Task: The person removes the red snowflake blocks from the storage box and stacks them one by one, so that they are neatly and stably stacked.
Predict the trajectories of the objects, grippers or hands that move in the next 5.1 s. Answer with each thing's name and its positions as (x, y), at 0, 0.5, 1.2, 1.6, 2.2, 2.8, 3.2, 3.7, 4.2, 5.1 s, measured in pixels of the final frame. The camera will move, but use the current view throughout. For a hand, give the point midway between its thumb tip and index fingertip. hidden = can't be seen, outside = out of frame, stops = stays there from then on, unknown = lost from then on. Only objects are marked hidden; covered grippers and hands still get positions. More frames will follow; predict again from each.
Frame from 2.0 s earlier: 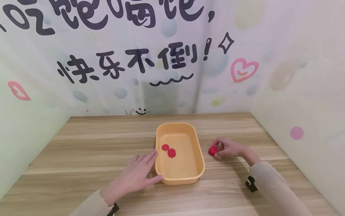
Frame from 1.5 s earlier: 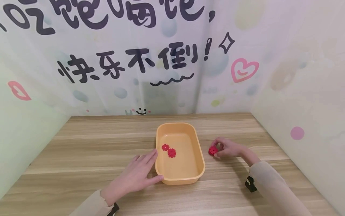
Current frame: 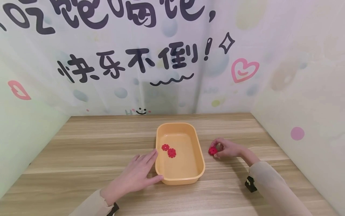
right hand: (212, 152) (214, 148) (198, 125) (180, 126) (165, 135) (171, 147) (171, 152) stops

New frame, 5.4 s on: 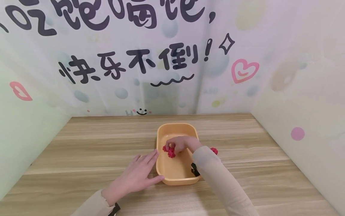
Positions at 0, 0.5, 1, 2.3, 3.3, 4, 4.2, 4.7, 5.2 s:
red snowflake block: (171, 152) (172, 152) (171, 151) (172, 152) (172, 150) (172, 150) (172, 148) (173, 136) (185, 134)
right hand: (172, 153) (172, 153) (171, 152) (172, 152) (174, 151) (172, 151) (172, 150) (172, 139) (184, 136)

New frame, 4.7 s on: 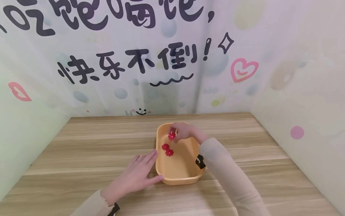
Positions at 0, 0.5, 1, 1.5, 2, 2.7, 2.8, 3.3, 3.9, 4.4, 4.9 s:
red snowflake block: (172, 136) (185, 133) (199, 136) (209, 141) (214, 147) (214, 149) stops
right hand: (172, 138) (184, 135) (198, 138) (208, 143) (213, 149) (212, 151) (212, 152) (212, 152) (212, 153) (211, 153) (212, 147)

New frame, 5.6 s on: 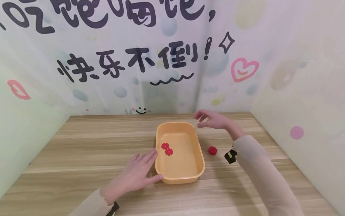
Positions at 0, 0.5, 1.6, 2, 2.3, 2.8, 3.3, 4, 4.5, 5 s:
red snowflake block: (165, 146) (165, 146) (165, 146) (164, 146) (164, 146) (165, 145) (165, 145) (168, 137) (177, 133) (185, 135)
right hand: (195, 123) (172, 124) (164, 145) (165, 146) (165, 147) (164, 146) (165, 147) (167, 138) (176, 134) (185, 136)

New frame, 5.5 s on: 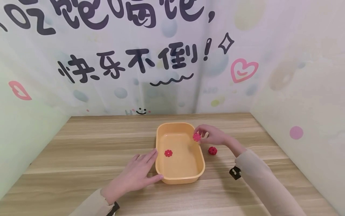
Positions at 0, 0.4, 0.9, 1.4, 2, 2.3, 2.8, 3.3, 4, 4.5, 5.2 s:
red snowflake block: (197, 137) (209, 140) (214, 147) (214, 149) stops
right hand: (196, 138) (208, 142) (213, 149) (213, 151) (212, 151) (212, 151) (212, 151) (213, 150) (204, 128) (185, 124) (167, 137)

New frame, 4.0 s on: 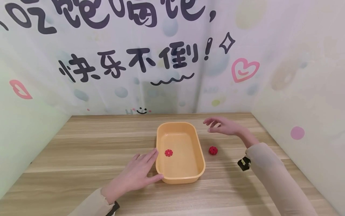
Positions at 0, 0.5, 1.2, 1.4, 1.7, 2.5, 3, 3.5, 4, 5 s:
red snowflake block: (169, 153) (169, 153) (169, 153) (169, 153) (169, 153) (168, 153) (168, 152) (168, 152) (167, 151) (174, 134)
right hand: (205, 127) (185, 124) (168, 136) (169, 141) (169, 147) (168, 153) (168, 154) (168, 153) (167, 153) (173, 137)

